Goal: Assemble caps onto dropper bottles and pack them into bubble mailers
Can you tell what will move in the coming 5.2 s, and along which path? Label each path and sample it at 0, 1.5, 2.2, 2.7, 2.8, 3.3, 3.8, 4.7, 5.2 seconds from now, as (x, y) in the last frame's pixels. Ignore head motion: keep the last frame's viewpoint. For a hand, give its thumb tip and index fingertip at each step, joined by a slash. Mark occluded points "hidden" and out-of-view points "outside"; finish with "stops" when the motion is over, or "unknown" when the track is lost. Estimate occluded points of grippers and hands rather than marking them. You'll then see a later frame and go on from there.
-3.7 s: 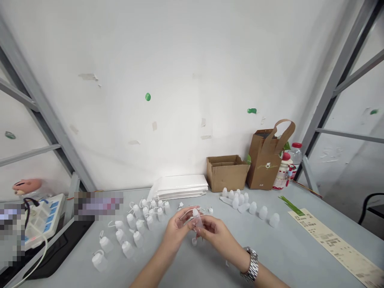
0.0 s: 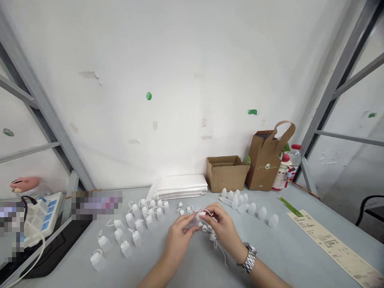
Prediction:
translucent dropper bottle: (196, 220) (197, 222) (197, 222) (195, 218) (195, 218) (190, 213) (196, 218) (198, 218) (198, 221)
white cap with tether: (202, 215) (203, 219) (201, 219) (201, 215) (200, 215) (196, 210) (201, 215) (202, 217) (202, 219)
left hand: (196, 226)/(199, 213) (192, 225)/(202, 216) (192, 226)/(203, 217) (191, 222)/(196, 212) (190, 222)/(196, 211) (188, 218)/(191, 208) (194, 223)/(197, 213) (194, 224)/(198, 214) (195, 225)/(200, 217)
right hand: (202, 213)/(204, 216) (203, 218)/(203, 223) (202, 211)/(209, 235) (214, 200)/(210, 203) (214, 200)/(211, 204) (208, 206)/(210, 213) (208, 205)/(211, 218) (207, 207)/(210, 219) (206, 211)/(210, 223)

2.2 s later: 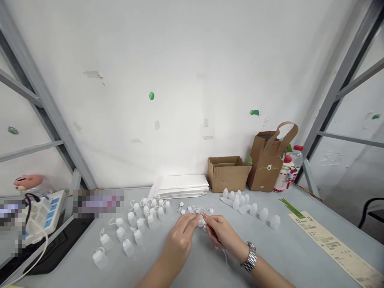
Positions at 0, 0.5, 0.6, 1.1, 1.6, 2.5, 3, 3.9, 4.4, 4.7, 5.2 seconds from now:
translucent dropper bottle: (199, 222) (197, 217) (196, 217) (191, 213) (198, 217) (199, 218) (199, 221) (125, 222) (134, 228) stops
white cap with tether: (202, 219) (202, 215) (201, 215) (197, 209) (203, 215) (203, 217) (203, 218) (127, 213) (134, 220) stops
left hand: (193, 226)/(205, 217) (192, 221)/(198, 212) (192, 221)/(197, 211) (189, 217)/(193, 207) (196, 223)/(198, 213) (196, 223)/(199, 214) (197, 224)/(201, 216) unknown
right hand: (203, 211)/(210, 235) (215, 200)/(212, 203) (215, 200)/(212, 204) (210, 206)/(212, 213) (210, 205)/(212, 218) (208, 207)/(211, 219) (207, 211)/(211, 223) (125, 211)/(134, 214) (132, 218)/(139, 220) (130, 217)/(140, 217) (223, 183)/(222, 180)

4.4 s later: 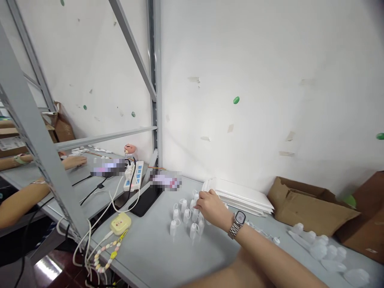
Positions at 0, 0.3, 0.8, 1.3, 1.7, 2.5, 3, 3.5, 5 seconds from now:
translucent dropper bottle: (298, 229) (298, 229) (298, 229) (300, 229) (297, 231) (256, 226) (262, 239) (257, 234) (258, 239)
white cap with tether: hidden hidden hidden hidden hidden (273, 244) (275, 243) (269, 237) (267, 235)
right hand: (195, 205)/(200, 210) (196, 204)/(202, 207) (310, 216)/(304, 211) (302, 227)/(304, 227) (299, 223)/(295, 226) (273, 240)/(276, 250) (278, 235)/(275, 240) (278, 234)/(275, 240) (279, 243)/(269, 232)

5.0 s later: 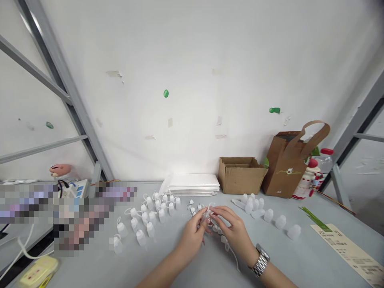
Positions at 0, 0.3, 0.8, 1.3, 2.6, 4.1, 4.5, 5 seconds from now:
white cap with tether: (208, 213) (205, 207) (206, 205) (202, 209) (203, 211) (203, 211) (207, 209) (206, 213)
left hand: (210, 218)/(209, 208) (205, 213)/(205, 205) (208, 212)/(209, 205) (203, 209)/(209, 205) (200, 212)/(209, 208) (209, 214)/(212, 207) (203, 212)/(212, 205) (203, 215)/(210, 210)
right hand: (214, 216)/(209, 210) (215, 213)/(210, 208) (209, 220)/(205, 219) (207, 220)/(203, 217) (207, 223)/(210, 227) (205, 223)/(202, 223) (206, 223)/(206, 225) (205, 225)/(206, 229)

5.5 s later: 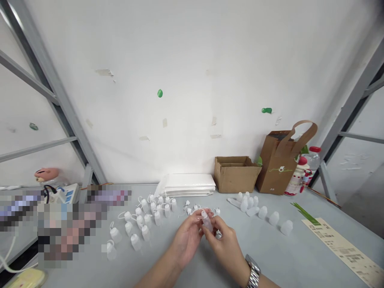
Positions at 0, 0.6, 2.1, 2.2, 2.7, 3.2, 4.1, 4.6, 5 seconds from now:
translucent dropper bottle: (207, 223) (206, 224) (199, 214) (194, 211) (199, 218) (204, 220) stops
white cap with tether: (204, 214) (202, 215) (198, 209) (194, 205) (201, 213) (209, 215) (207, 219) stops
left hand: (202, 218)/(208, 212) (209, 220)/(211, 214) (204, 214)/(203, 204) (202, 211)/(199, 204) (207, 220)/(203, 213) (210, 226)/(208, 215) (201, 225)/(206, 214) (200, 223)/(204, 207) (200, 222)/(206, 208)
right hand: (203, 226)/(202, 224) (203, 227)/(203, 227) (206, 218)/(203, 217) (214, 208)/(212, 205) (214, 205)/(216, 212) (213, 209)/(215, 215) (209, 217)/(211, 225) stops

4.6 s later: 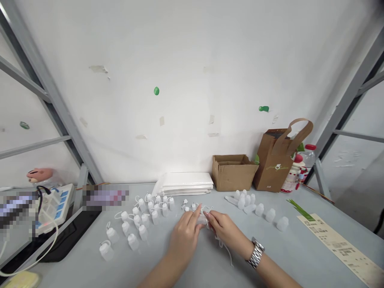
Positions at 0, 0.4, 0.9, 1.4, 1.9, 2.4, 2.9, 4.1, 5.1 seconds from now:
translucent dropper bottle: (200, 219) (200, 220) (193, 212) (194, 211) (200, 216) (202, 219) stops
white cap with tether: (204, 218) (204, 218) (198, 207) (196, 204) (205, 212) (208, 216) stops
left hand: (198, 221)/(202, 205) (198, 220)/(203, 206) (197, 212)/(198, 205) (197, 208)/(198, 205) (205, 218)/(204, 210) (206, 221)/(208, 213) stops
right hand: (207, 212)/(209, 227) (205, 214)/(210, 225) (219, 195)/(215, 206) (206, 215)/(205, 222) (216, 198)/(219, 217) (213, 201)/(220, 221) (212, 203)/(216, 221) (215, 200)/(215, 215) (213, 203)/(213, 217)

